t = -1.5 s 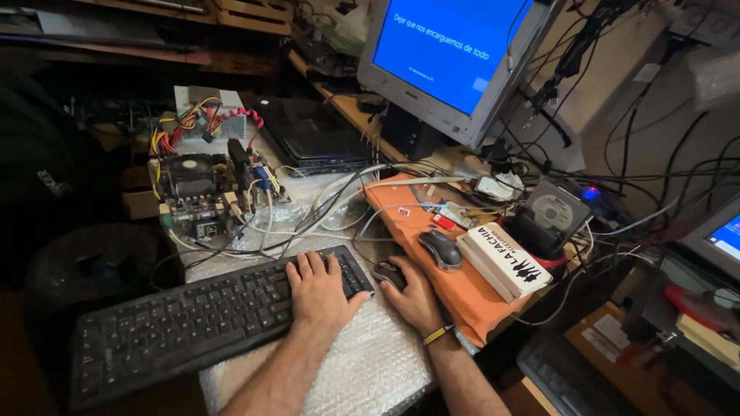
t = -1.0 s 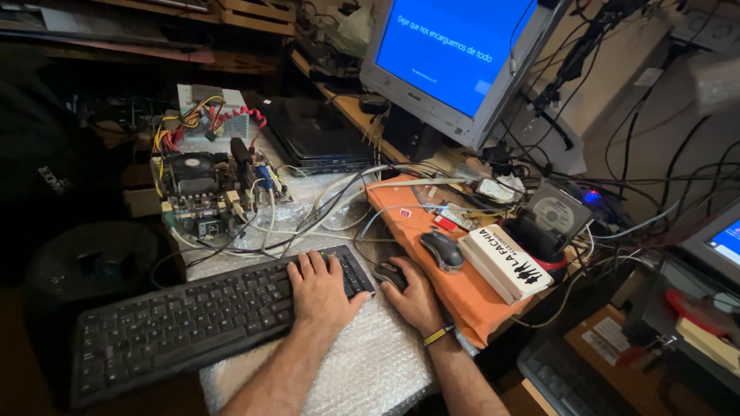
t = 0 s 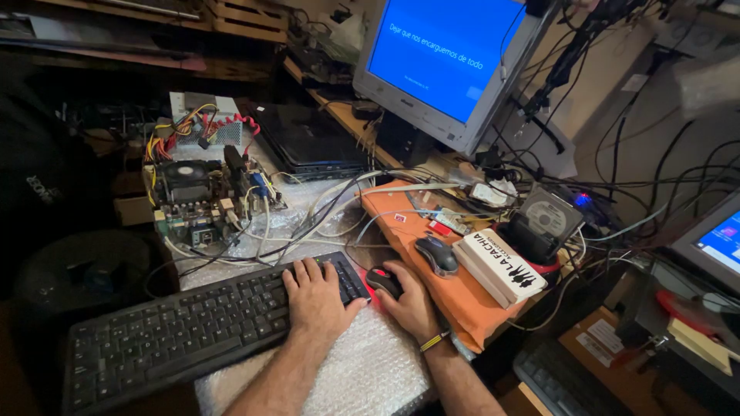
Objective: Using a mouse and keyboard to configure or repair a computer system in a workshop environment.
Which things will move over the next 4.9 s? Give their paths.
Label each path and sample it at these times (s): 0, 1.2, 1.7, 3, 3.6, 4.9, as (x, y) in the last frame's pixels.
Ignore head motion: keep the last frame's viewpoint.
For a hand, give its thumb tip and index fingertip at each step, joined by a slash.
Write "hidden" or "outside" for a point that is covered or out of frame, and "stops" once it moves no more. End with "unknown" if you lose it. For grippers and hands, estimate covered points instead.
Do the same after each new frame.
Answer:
left hand: (365, 302)/(327, 264) (365, 302)/(326, 264) (375, 313)/(353, 265) (381, 332)/(370, 288) (380, 334)/(370, 288) (380, 331)/(356, 274)

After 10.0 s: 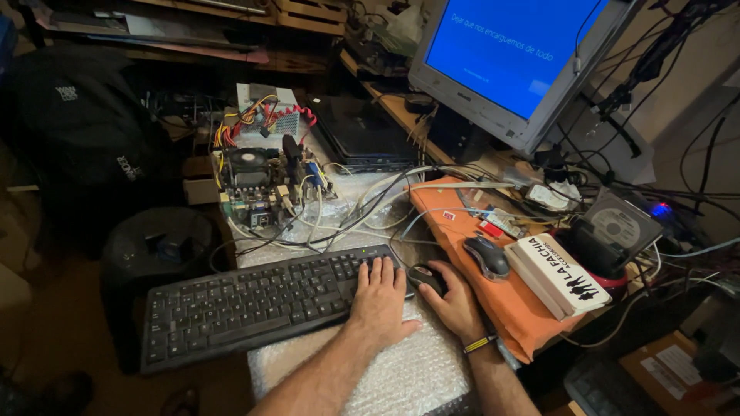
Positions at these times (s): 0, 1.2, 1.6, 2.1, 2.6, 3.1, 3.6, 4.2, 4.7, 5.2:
left hand: (421, 326)/(400, 267) (422, 327)/(401, 268) (422, 326)/(401, 268) (421, 326)/(401, 268) (422, 326)/(401, 267) (419, 327)/(402, 268) (414, 333)/(401, 271) (415, 311)/(386, 265) (410, 310)/(384, 263) (401, 312)/(380, 266)

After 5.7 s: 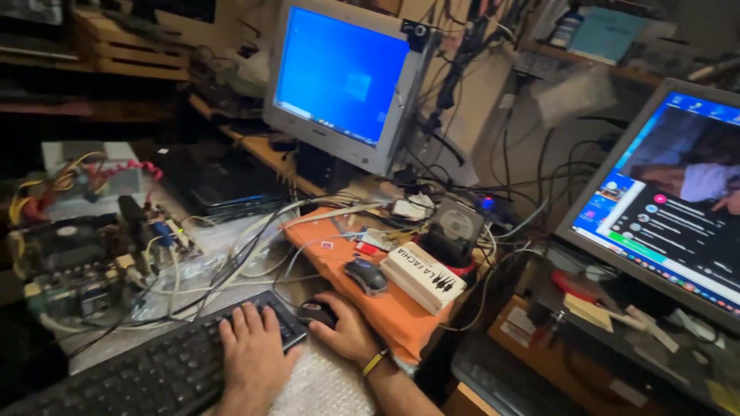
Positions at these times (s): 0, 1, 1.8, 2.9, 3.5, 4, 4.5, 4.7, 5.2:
black wired mouse with red light: (317, 313) (313, 314) (315, 315) (319, 318) hidden hidden hidden (284, 318) (302, 316)
left hand: (300, 352)/(266, 309) (310, 364)/(281, 312) (311, 368)/(282, 313) (268, 308)/(270, 307) (221, 318)/(199, 318) (181, 321)/(141, 324) (257, 341)/(220, 316) (267, 357)/(233, 315) (289, 356)/(258, 306)

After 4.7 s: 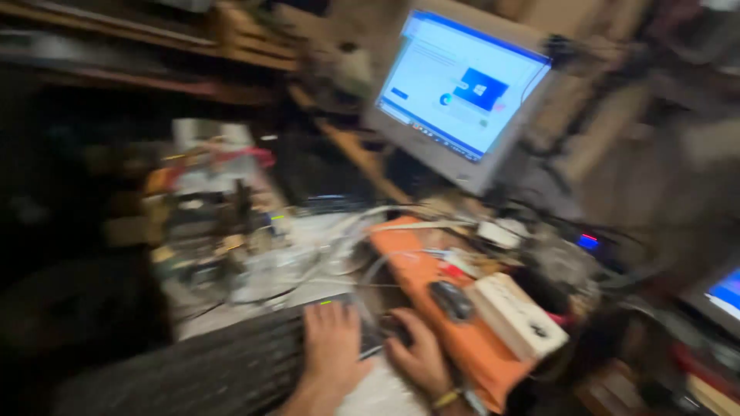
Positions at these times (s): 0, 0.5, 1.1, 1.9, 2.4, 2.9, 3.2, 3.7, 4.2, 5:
black wired mouse with red light: (394, 329) (417, 336) stops
left hand: (371, 363)/(349, 312) (390, 368)/(372, 309) (387, 371)/(369, 309) (369, 314)/(370, 311) (368, 315)/(370, 312) (374, 324)/(369, 309) (387, 369)/(369, 309) stops
right hand: (389, 341)/(387, 314) (413, 347)/(412, 316) (412, 344)/(408, 319) stops

